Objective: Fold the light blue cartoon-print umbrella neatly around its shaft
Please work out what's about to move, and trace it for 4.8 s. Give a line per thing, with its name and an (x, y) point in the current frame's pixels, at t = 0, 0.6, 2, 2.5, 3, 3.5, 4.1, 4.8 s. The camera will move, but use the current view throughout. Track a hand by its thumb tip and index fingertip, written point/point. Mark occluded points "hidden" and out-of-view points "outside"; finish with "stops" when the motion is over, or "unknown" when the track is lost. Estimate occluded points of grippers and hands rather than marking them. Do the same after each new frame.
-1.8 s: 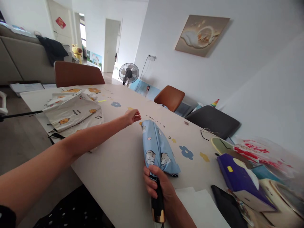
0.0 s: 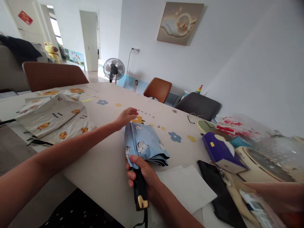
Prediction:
light blue cartoon-print umbrella: (142, 148) (143, 151) (138, 146) (137, 145) (135, 146) (139, 145) (147, 140) (154, 140)
left hand: (138, 118)/(139, 113) (158, 140)/(163, 143) (131, 154)/(130, 159) (128, 158)/(126, 161) (126, 160)/(124, 164) (118, 153)/(123, 155) (107, 131)/(115, 135) (159, 125)/(153, 112)
right hand: (131, 155)/(128, 163) (131, 156)/(129, 160) (126, 164)/(126, 165) (128, 158)/(127, 166) (131, 153)/(128, 164) (131, 156)/(130, 166) (143, 149)/(141, 158) (141, 152)/(141, 163)

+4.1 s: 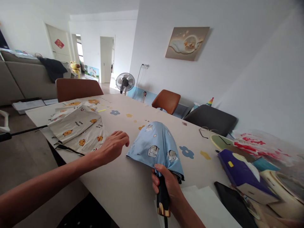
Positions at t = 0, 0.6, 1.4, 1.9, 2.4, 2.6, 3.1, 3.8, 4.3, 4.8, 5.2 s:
light blue cartoon-print umbrella: (159, 154) (166, 155) (164, 152) (162, 152) (173, 152) (171, 153) (164, 152) (166, 151) (159, 159) stops
left hand: (121, 142)/(128, 147) (171, 140)/(164, 126) (165, 128)/(160, 124) (163, 128)/(158, 124) (169, 140)/(173, 149) (172, 143)/(173, 155) (165, 141)/(170, 144) (163, 142)/(170, 151) (153, 131)/(153, 133) (154, 129)/(153, 129) (153, 135)/(152, 130)
right hand: (155, 163)/(153, 173) (153, 166)/(153, 178) (155, 165)/(152, 172) (152, 165)/(149, 171) (163, 157)/(162, 170) (164, 158)/(162, 171) (158, 161)/(157, 174) (157, 162)/(152, 168) (150, 164)/(148, 174) (152, 165)/(147, 166) (151, 166)/(150, 170)

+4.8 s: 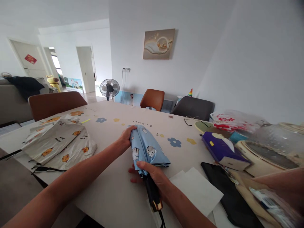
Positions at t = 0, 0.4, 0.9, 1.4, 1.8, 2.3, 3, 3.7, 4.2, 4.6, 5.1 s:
light blue cartoon-print umbrella: (145, 153) (147, 153) (148, 155) (150, 154) (148, 150) (145, 152) (141, 151) (145, 148) (155, 148) (148, 149) (141, 148)
left hand: (139, 127)/(138, 128) (140, 133)/(138, 129) (165, 147)/(171, 152) (167, 138)/(172, 140) (154, 123)/(159, 124) (121, 148)/(127, 153) (113, 139)/(113, 144) (142, 159)/(150, 143) (149, 134)/(139, 120) (145, 128)/(146, 127) (137, 129)/(140, 128)
right hand: (139, 161)/(135, 164) (139, 163)/(139, 167) (139, 162)/(140, 167) (139, 161)/(140, 166) (139, 161)/(140, 166) (139, 160)/(139, 165) (138, 172)/(142, 175) (137, 166)/(137, 166) (137, 169)/(138, 172) (137, 177)/(141, 188) (131, 171)/(132, 174)

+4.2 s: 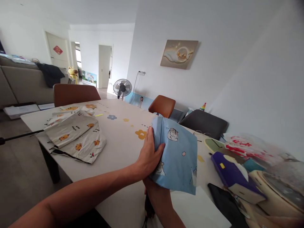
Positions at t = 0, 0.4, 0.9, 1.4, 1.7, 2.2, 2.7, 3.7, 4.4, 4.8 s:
light blue cartoon-print umbrella: (166, 157) (160, 157) (152, 154) (151, 156) (152, 156) (148, 162) (154, 157) (152, 157) (156, 165) (156, 163)
left hand: (162, 142)/(154, 126) (160, 135)/(159, 134) (151, 135)/(153, 134) (151, 136)/(150, 137) (150, 134)/(150, 135) (142, 128)/(142, 131) (153, 145)/(154, 145) (153, 144)/(153, 145) (151, 138)/(150, 131) (173, 161)/(178, 168)
right hand: (144, 174)/(146, 177) (144, 182)/(148, 194) (140, 175)/(139, 177) (142, 170)/(140, 159) (141, 172)/(142, 177) (137, 175)/(141, 177) (143, 168)/(141, 169) (141, 171)/(140, 161) (142, 172)/(143, 178) (144, 173)/(144, 177)

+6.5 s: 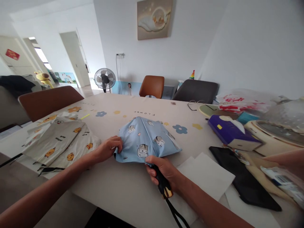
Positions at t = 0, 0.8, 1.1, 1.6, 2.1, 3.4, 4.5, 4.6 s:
light blue cartoon-print umbrella: (148, 142) (143, 143) (142, 145) (148, 142) (149, 146) (143, 146) (147, 142) (146, 143)
left hand: (112, 148)/(118, 154) (108, 153)/(112, 159) (111, 153)/(115, 161) (143, 141)/(133, 124) (131, 111)/(129, 108) (135, 122)/(134, 124) (143, 112)/(142, 111) (136, 112)/(137, 109)
right hand: (147, 158)/(152, 164) (148, 157)/(156, 165) (147, 163)/(155, 170) unknown

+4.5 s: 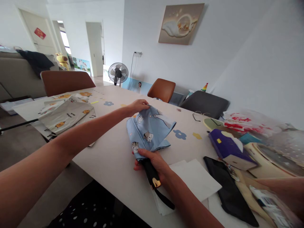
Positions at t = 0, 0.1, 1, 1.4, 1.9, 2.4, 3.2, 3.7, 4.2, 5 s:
light blue cartoon-print umbrella: (147, 135) (146, 135) (143, 139) (142, 140) (139, 141) (139, 140) (146, 135) (151, 132) (146, 133) (143, 142)
left hand: (149, 108)/(149, 107) (143, 106)/(144, 105) (129, 144)/(139, 140) (135, 143)/(137, 145) (128, 147)/(130, 149) (123, 151)/(128, 150) unknown
right hand: (139, 148)/(137, 151) (138, 149)/(137, 151) (135, 152)/(135, 148) (132, 157)/(132, 145) (140, 142)/(134, 148) (137, 148)/(138, 149) (137, 151)/(138, 151) (142, 145)/(144, 150) (140, 144)/(141, 140) (138, 149)/(132, 156)

